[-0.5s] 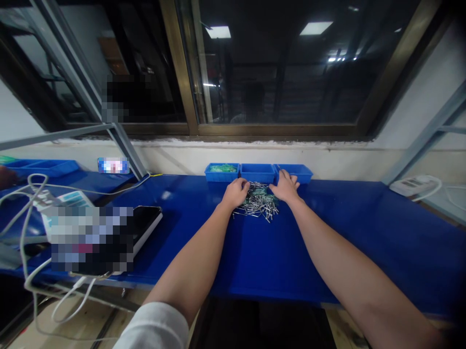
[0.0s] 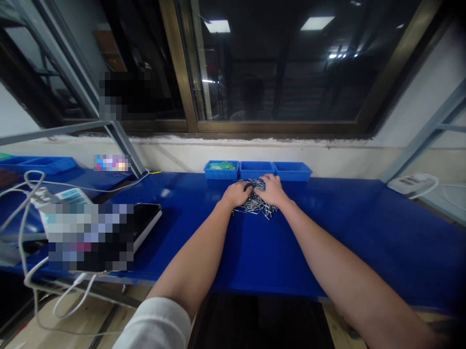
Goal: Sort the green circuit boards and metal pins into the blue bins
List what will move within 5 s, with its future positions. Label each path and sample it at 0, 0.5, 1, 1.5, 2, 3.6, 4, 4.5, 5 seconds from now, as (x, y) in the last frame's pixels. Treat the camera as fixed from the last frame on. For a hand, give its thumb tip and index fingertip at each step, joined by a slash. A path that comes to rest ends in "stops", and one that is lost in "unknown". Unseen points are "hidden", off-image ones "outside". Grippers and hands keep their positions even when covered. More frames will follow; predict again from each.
small green circuit board: hidden hidden hidden (257, 182) (255, 177) (219, 167) hidden hidden hidden
left hand: (252, 187)/(251, 185) (249, 188)/(253, 188) (251, 187)/(254, 190) (256, 185)/(256, 182) (254, 180)/(251, 176) (225, 170)/(215, 164) (227, 173)/(221, 166) (228, 178)/(223, 166) (239, 181)/(240, 175)
right hand: (256, 189)/(259, 179) (252, 192)/(250, 191) (253, 188)/(251, 191) (260, 177)/(257, 177) (254, 182)/(256, 177) (257, 187)/(254, 182) (258, 188)/(255, 182) (244, 203)/(242, 194) (241, 206)/(239, 201)

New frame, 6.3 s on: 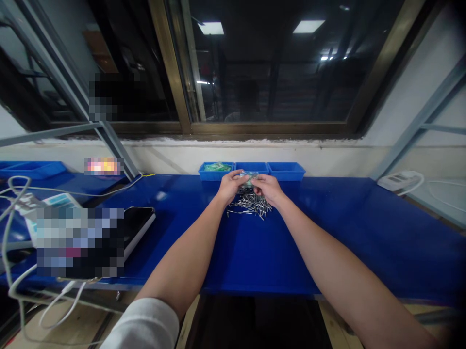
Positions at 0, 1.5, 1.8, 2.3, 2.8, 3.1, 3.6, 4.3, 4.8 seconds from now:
small green circuit board: (247, 180) (245, 178) (223, 163) (219, 168) hidden hidden hidden hidden hidden
left hand: (250, 178)/(245, 171) (242, 175)/(241, 172) (227, 168)/(221, 160) (232, 179)/(222, 168) (238, 178)/(228, 169) (237, 177)/(231, 170) (249, 189)/(249, 188) (252, 184)/(252, 186) (251, 183)/(255, 183)
right hand: (251, 180)/(253, 181) (252, 181)/(253, 178) (251, 186)/(249, 182) (250, 190)/(247, 188) (249, 190)/(247, 188) (245, 193)/(250, 183) (247, 194)/(248, 194) (251, 187)/(248, 188) (252, 180)/(254, 182)

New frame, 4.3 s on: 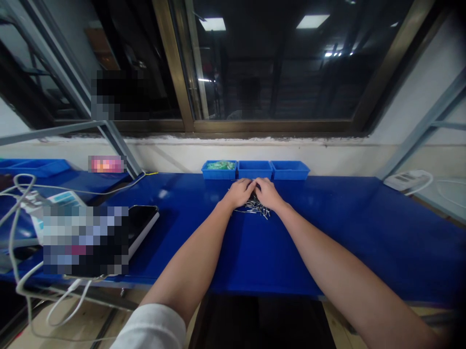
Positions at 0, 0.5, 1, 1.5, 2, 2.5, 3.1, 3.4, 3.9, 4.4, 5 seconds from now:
left hand: (255, 183)/(255, 185) (255, 182)/(258, 183) (253, 182)/(254, 179) (252, 183)/(253, 181) (252, 183)/(253, 186) (250, 180)/(253, 181) (243, 177)/(244, 172) (246, 182)/(244, 180) (251, 187)/(248, 186) (251, 188)/(251, 188) (254, 189)/(256, 188)
right hand: (254, 186)/(252, 187) (255, 179)/(257, 181) (261, 177)/(259, 178) (257, 185)/(254, 183) (257, 185)/(253, 183) (256, 185)/(253, 180) (257, 182)/(260, 168) (256, 184)/(262, 168) (255, 188)/(256, 185) stops

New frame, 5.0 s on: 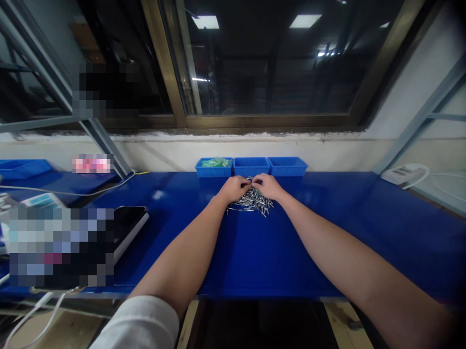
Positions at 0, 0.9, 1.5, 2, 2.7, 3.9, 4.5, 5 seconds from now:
metal pin: hidden (251, 180) (253, 178) (269, 164) hidden hidden hidden hidden
metal pin: hidden hidden hidden hidden hidden (252, 178) (263, 168) hidden
left hand: (250, 186)/(253, 186) (250, 182)/(252, 181) (249, 180)/(252, 178) (243, 178)/(242, 174) (247, 184)/(244, 182) (247, 181)/(248, 184) (246, 180)/(245, 179) (247, 185)/(248, 184)
right hand: (253, 184)/(252, 184) (251, 185)/(249, 182) (254, 179)/(254, 177) (272, 170)/(271, 162) (257, 180)/(257, 176) (254, 178)/(254, 183) (264, 172)/(264, 167) (262, 177)/(269, 160)

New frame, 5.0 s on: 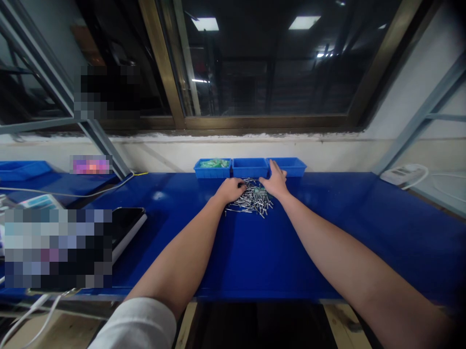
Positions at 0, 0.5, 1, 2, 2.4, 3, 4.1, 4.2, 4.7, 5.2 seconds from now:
metal pin: hidden hidden hidden hidden hidden hidden (250, 180) (250, 180) (250, 180) (264, 165)
left hand: (246, 186)/(247, 185) (244, 185)/(246, 186) (246, 179)/(247, 179) (247, 179)/(247, 177) (242, 179)/(242, 177) (258, 194)/(253, 182) (249, 183)/(250, 186) (249, 183)/(250, 186) (248, 182)/(250, 184) (244, 177)/(245, 175)
right hand: (261, 178)/(268, 160) (252, 186)/(252, 184) (253, 185)/(251, 181) (254, 178)/(254, 178) (263, 174)/(268, 164) (252, 185)/(251, 182) (251, 180)/(251, 186) (252, 180)/(251, 184) (252, 182)/(252, 182) (265, 169)/(267, 164)

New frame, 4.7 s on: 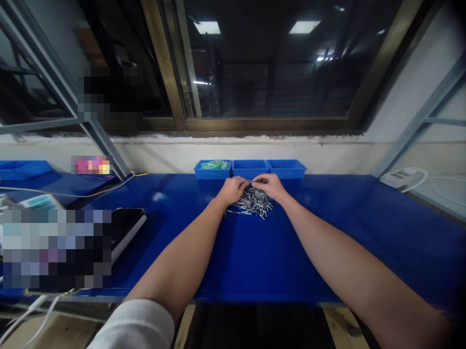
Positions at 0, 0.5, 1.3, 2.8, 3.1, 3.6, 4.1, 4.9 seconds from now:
metal pin: (250, 181) (264, 166) hidden hidden hidden hidden hidden hidden
left hand: (248, 183)/(250, 186) (244, 179)/(245, 176) (251, 189)/(249, 186) (245, 181)/(245, 179) (244, 182)/(244, 180) stops
right hand: (252, 184)/(252, 183) (265, 170)/(267, 166) (252, 187)/(252, 186) (273, 168)/(275, 162) (270, 172)/(278, 157) (260, 180)/(260, 168) (266, 177)/(262, 175) (264, 183)/(261, 176)

